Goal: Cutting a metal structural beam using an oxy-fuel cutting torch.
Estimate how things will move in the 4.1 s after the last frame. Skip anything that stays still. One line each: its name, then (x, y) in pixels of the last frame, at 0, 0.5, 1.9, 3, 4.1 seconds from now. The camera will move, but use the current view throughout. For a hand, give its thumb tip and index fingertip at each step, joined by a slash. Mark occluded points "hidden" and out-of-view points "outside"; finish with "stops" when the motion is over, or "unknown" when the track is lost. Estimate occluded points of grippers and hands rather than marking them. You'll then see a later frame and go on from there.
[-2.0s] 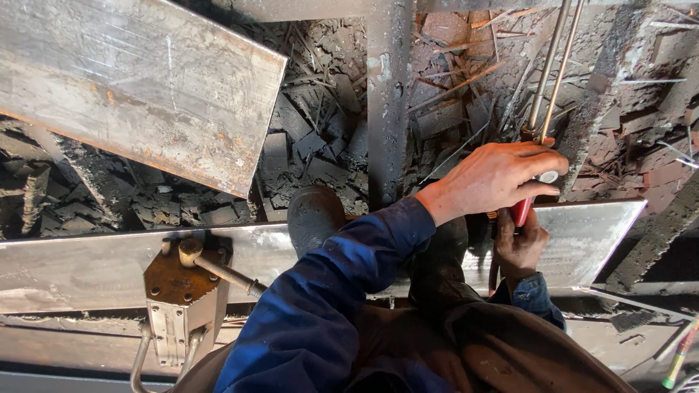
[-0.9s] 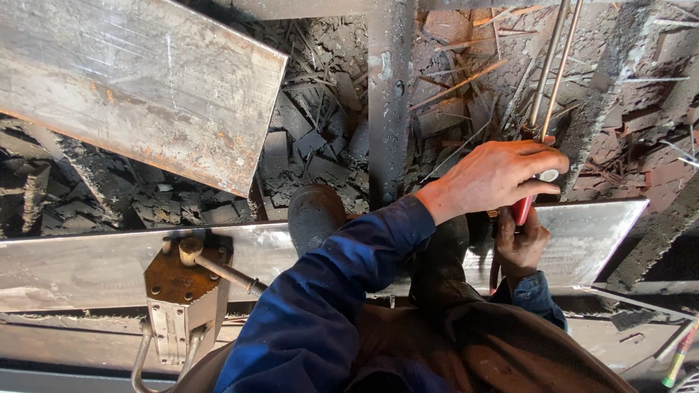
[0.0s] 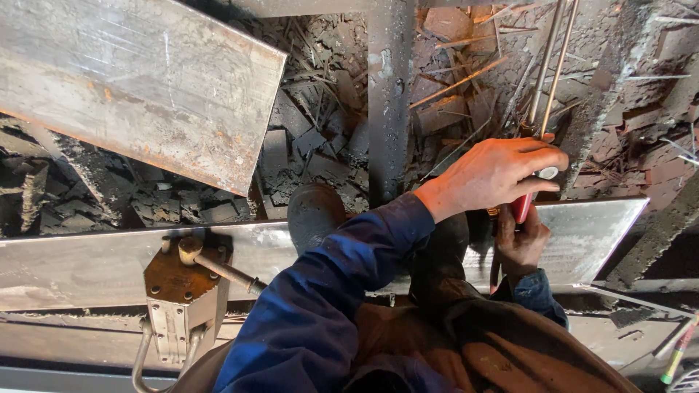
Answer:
red-handled oxy-fuel cutting torch: (535, 130) (534, 130) (532, 131) (524, 163) (499, 156)
left hand: (554, 194)/(562, 163) (553, 193)/(562, 162) (552, 193)/(560, 163) (554, 225)/(561, 198) (503, 241)/(526, 222)
right hand: (505, 205)/(511, 199) (505, 206)/(512, 198) (504, 207)/(511, 199) (524, 253)/(498, 235) (473, 239)/(475, 233)

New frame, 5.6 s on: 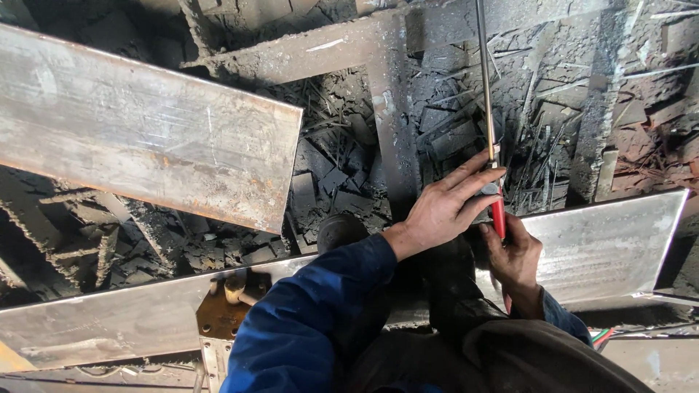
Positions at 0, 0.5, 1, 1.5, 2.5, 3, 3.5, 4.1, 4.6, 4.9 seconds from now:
red-handled oxy-fuel cutting torch: (493, 148) (487, 151) (483, 155) (482, 157) (483, 161) (482, 162) (483, 161) (482, 162) (484, 159) (502, 158)
left hand: (494, 204)/(502, 170) (488, 201)/(497, 171) (485, 202)/(495, 175) (484, 202)/(494, 176) (487, 205)/(494, 182) (486, 205)/(492, 182) (487, 205)/(492, 182) (485, 205)/(490, 183) (485, 203)/(489, 180) (496, 204)/(504, 180)
right hand: (484, 227)/(496, 213) (479, 227)/(490, 214) (475, 230)/(489, 217) (472, 232)/(489, 219) (470, 236)/(488, 225) (469, 236)/(489, 225) (471, 236)/(491, 223) (470, 236)/(490, 223) (470, 234)/(488, 222) (479, 231)/(495, 221)

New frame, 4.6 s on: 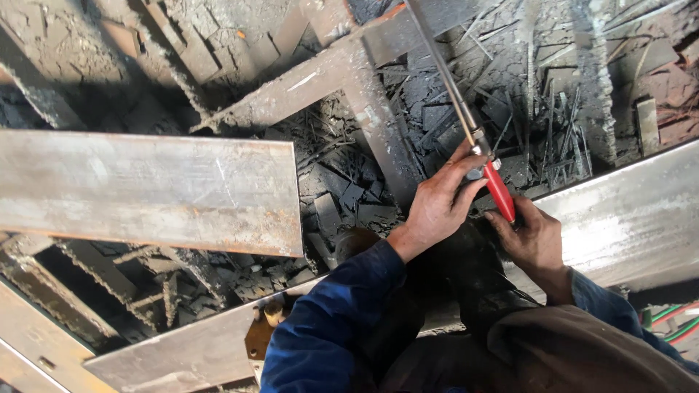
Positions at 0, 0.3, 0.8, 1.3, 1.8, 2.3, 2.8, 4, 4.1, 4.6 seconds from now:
red-handled oxy-fuel cutting torch: (477, 138) (496, 131) (532, 134) (537, 126) (535, 119) (528, 108) (523, 105) stops
left hand: (483, 182)/(480, 158) (495, 181)/(496, 154) (531, 194)/(536, 160) (537, 191)/(543, 156) (534, 191)/(540, 146) (544, 174)/(538, 136) (538, 166)/(529, 131) (530, 180)/(535, 124) (529, 185)/(538, 124) (529, 184)/(531, 129)
right hand: (488, 216)/(506, 199) (498, 210)/(514, 196) (511, 212)/(518, 206) (522, 211)/(530, 203) (527, 208)/(534, 190) (533, 199)/(540, 182) (535, 194)/(543, 183) (532, 196)/(542, 179) stops

